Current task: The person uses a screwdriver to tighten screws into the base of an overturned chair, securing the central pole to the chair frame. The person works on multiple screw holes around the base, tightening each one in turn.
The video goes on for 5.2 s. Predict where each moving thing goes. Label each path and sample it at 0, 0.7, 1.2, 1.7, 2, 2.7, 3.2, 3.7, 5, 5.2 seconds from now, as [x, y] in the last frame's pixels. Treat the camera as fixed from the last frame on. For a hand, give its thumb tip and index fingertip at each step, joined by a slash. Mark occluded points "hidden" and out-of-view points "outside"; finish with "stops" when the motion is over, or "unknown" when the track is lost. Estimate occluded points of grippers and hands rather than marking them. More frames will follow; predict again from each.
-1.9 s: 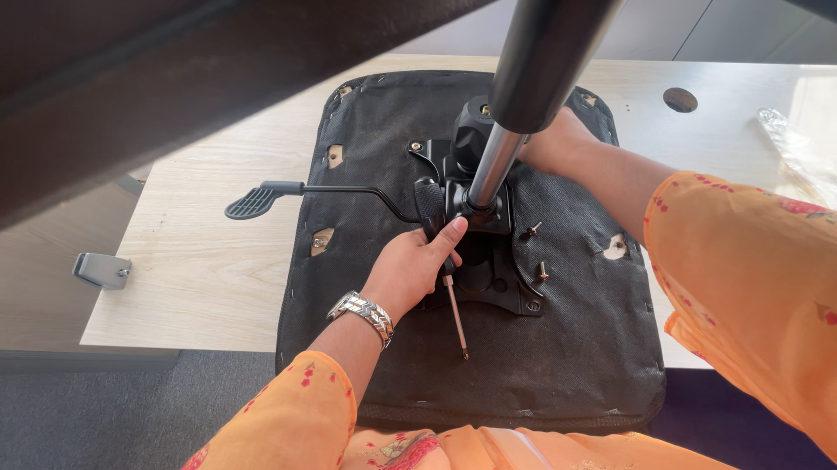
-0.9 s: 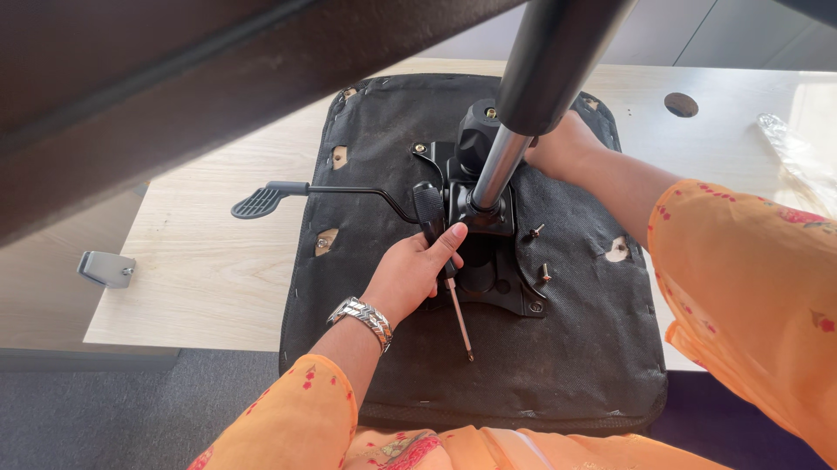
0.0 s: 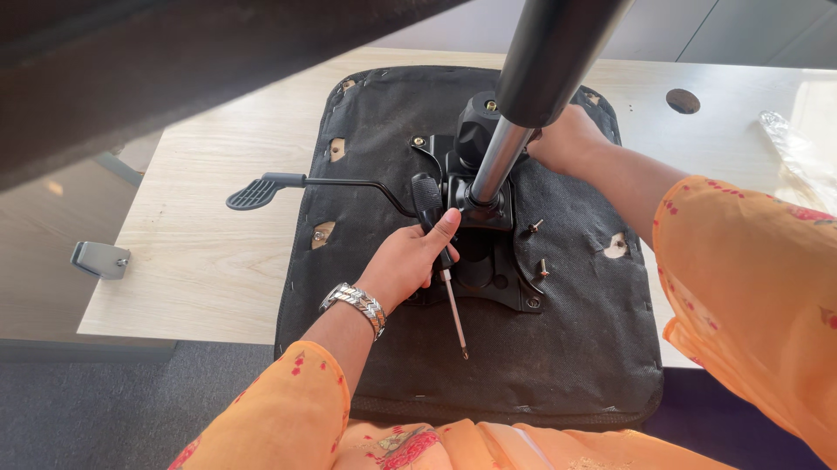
black-handled screwdriver: [443, 264] [442, 266] [443, 264] [444, 267] [445, 267] [443, 264] [430, 235] [365, 77] [428, 64] [428, 64]
dark metal screw: hidden hidden hidden hidden hidden [527, 193] [530, 210] stops
left hand: [454, 210]/[449, 263] [454, 212]/[449, 266] [453, 214]/[450, 265] [456, 217]/[451, 267] [456, 218]/[451, 267] [464, 230]/[451, 263] [442, 197]/[440, 235] [362, 39]/[373, 73] [456, 68]/[440, 47] [453, 72]/[436, 55]
right hand: [531, 144]/[526, 132] [513, 133]/[519, 129] [522, 135]/[529, 145] [525, 133]/[526, 141] [530, 134]/[523, 123] [528, 203]/[539, 197] [533, 206]/[542, 203] [545, 35]/[535, 39] [430, 30]/[441, 32] [435, 35]/[456, 27]

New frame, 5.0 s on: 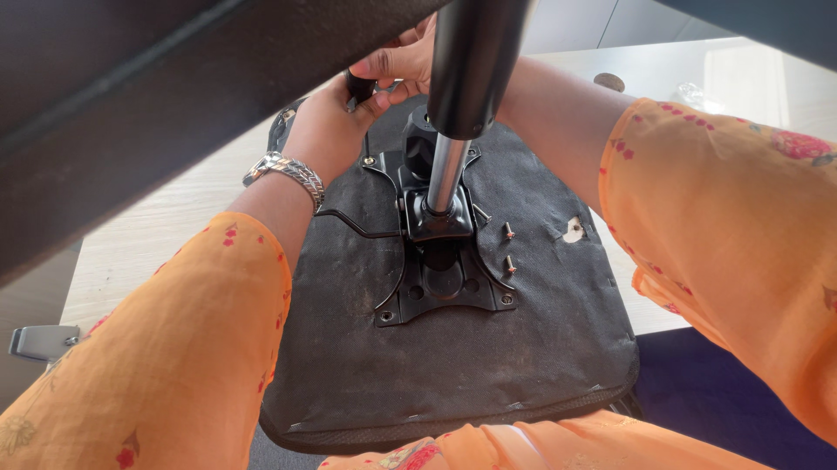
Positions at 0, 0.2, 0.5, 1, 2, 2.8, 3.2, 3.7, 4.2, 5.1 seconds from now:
black-handled screwdriver: [362, 97] [363, 97] [372, 107] [388, 105] [385, 105] [383, 99] [378, 127] hidden hidden [369, 117]
left hand: [389, 97]/[372, 80] [387, 100]/[370, 88] [391, 130]/[367, 112] [359, 144]/[371, 110] [367, 140]/[371, 109] [399, 124]/[384, 112] [390, 152]/[386, 132] [371, 157]/[369, 152] [362, 146]/[352, 152] [382, 146]/[379, 131]
right hand: [357, 67]/[369, 67] [362, 71]/[383, 61] [371, 80]/[395, 60] [401, 76]/[397, 41] [392, 79]/[391, 41] [398, 109]/[381, 72] [503, 107]/[497, 110] [354, 171]/[338, 97] [388, 153]/[376, 127] [459, 80]/[449, 73]

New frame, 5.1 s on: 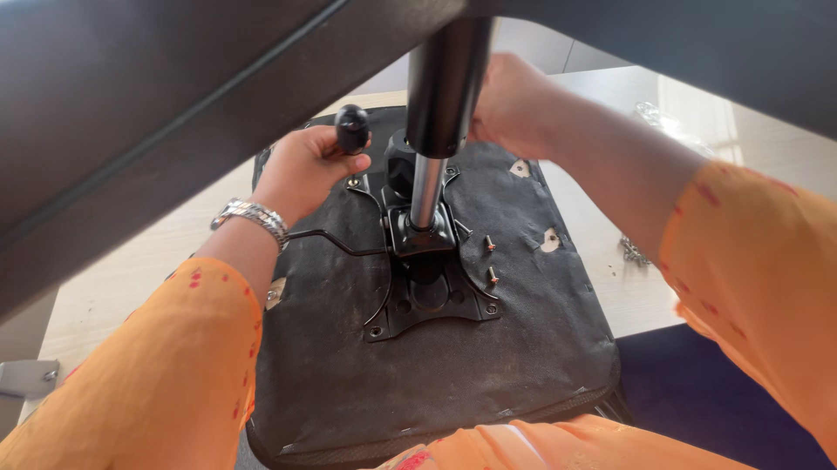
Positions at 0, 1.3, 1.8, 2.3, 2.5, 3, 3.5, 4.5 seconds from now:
black-handled screwdriver: [352, 137] [361, 121] [363, 124] [369, 129] [361, 126] [355, 127] [360, 157] [340, 152]
left hand: [365, 164]/[362, 150] [377, 147]/[367, 137] [371, 151]/[371, 141] [384, 158]/[377, 138] [381, 153]/[366, 149] [365, 154]/[358, 141] [367, 179]/[365, 160] [354, 168]/[359, 155]
right hand: [435, 100]/[425, 94] [374, 107]/[384, 102] [395, 91]/[401, 87] [373, 96]/[376, 87] [367, 99]/[368, 87] [369, 98]/[377, 101] [466, 134]/[466, 124] [358, 149]/[348, 128]

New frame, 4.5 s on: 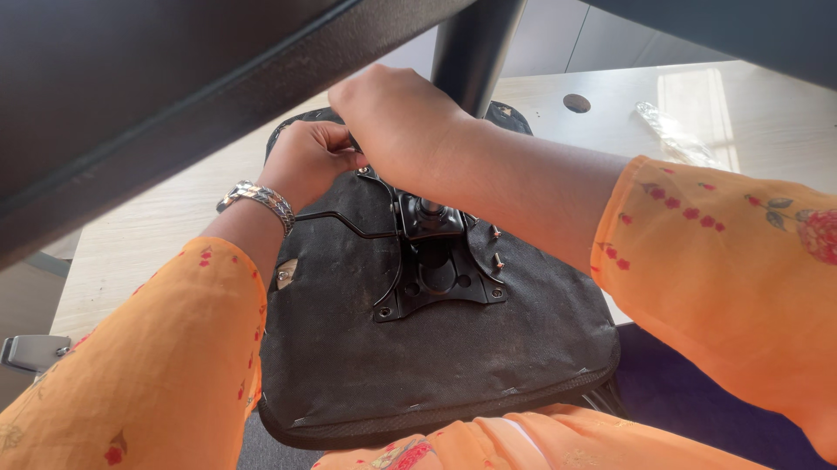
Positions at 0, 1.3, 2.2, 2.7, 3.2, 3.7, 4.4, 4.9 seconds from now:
black-handled screwdriver: [353, 144] hidden hidden [388, 217] [388, 209] [389, 208] hidden hidden
left hand: [365, 161]/[370, 149] [368, 170]/[358, 160] [383, 179]/[378, 206] [377, 182]/[378, 210] [380, 177]/[387, 203] [379, 177]/[389, 202] [365, 170]/[364, 155] [364, 151]/[364, 140]
right hand: [372, 140]/[362, 119] [367, 162]/[346, 147] [396, 235]/[382, 231] [386, 240]/[378, 207] [396, 233]/[385, 198] [398, 226]/[385, 192] [357, 155]/[355, 121] [361, 141]/[358, 137]

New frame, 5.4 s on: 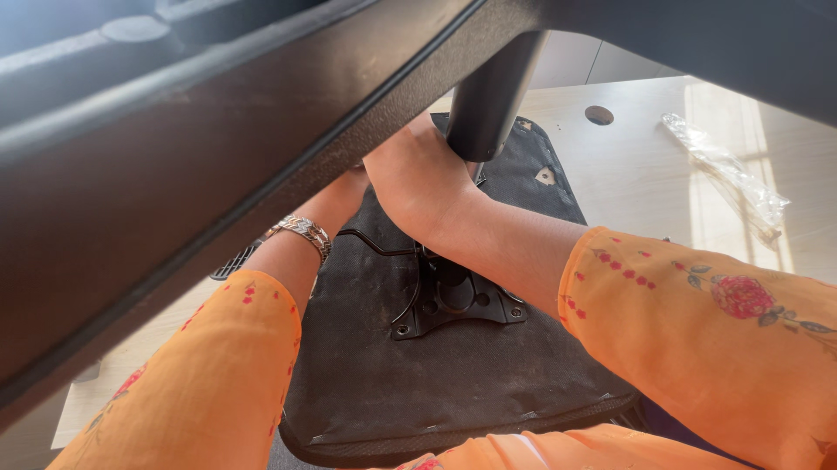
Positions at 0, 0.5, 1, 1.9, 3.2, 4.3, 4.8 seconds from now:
left hand: [376, 154]/[367, 141] [373, 168]/[374, 156] [370, 166]/[374, 148] [377, 164]/[376, 150] [385, 168]/[387, 155] [380, 182]/[375, 182] [381, 188]/[384, 174]
right hand: [387, 160]/[382, 155] [400, 274]/[360, 238] [426, 229]/[405, 234] [411, 207]/[388, 175] [400, 183]/[392, 157] [394, 190]/[376, 155] [397, 190]/[383, 160]

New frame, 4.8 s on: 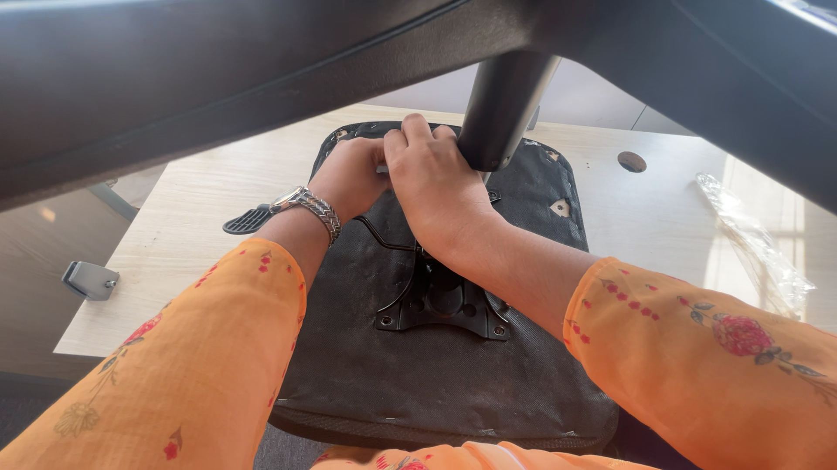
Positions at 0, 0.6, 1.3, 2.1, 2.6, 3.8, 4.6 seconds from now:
black-handled screwdriver: hidden [418, 217] [410, 213] [411, 217] [410, 234] [399, 235] [397, 236]
left hand: [399, 176]/[405, 163] [374, 197]/[374, 185] [392, 173]/[393, 175] [391, 175]/[401, 176] [405, 172]/[387, 171] [398, 173]/[393, 169] [401, 175]/[393, 173]
right hand: [413, 180]/[405, 148] [434, 259]/[424, 241] [440, 263]/[431, 246] [439, 264]/[433, 240] [440, 268]/[426, 240] [439, 275]/[418, 248] [439, 279]/[417, 250]

